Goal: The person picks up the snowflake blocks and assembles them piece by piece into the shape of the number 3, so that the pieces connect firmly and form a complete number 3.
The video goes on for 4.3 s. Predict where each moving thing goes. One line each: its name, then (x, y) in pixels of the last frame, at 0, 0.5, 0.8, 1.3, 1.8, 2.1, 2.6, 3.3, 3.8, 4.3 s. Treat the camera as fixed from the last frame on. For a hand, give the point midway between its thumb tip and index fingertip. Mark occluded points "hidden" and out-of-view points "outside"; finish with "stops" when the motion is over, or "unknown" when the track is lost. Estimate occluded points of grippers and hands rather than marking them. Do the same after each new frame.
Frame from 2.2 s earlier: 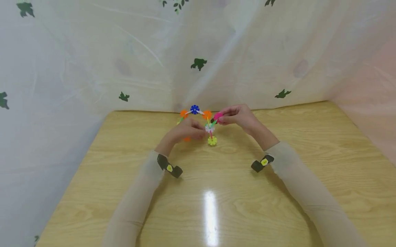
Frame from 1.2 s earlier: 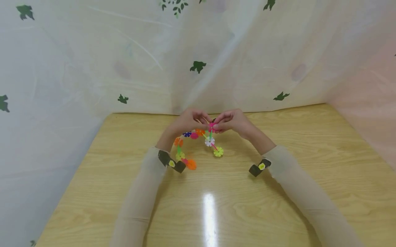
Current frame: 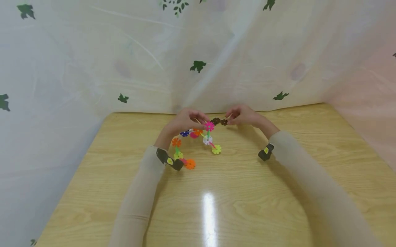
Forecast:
brown snowflake block: (224, 122) (224, 122) (225, 122) (227, 125) (223, 125) (220, 123) (216, 121) stops
right hand: (228, 120) (225, 122) (224, 123) (228, 125) (224, 123) (221, 121) (218, 119) stops

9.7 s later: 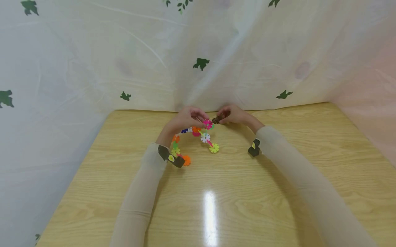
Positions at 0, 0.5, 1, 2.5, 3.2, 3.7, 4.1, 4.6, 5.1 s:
multicolored snowflake block assembly: (196, 130) (196, 130) (196, 130) (196, 129) (196, 129) (196, 129) (198, 129) (203, 128) (210, 138)
right hand: (219, 119) (221, 120) (222, 118) (220, 114) (219, 113) (220, 113) (220, 112) (221, 108) (219, 113)

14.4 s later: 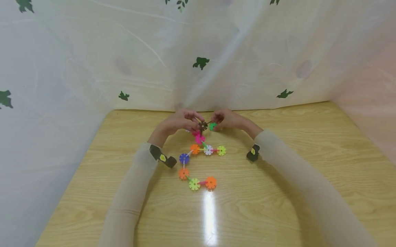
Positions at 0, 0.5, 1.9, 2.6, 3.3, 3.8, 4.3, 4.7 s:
green snowflake block: (213, 126) (216, 123) (215, 119) stops
right hand: (213, 126) (216, 121) (217, 117) stops

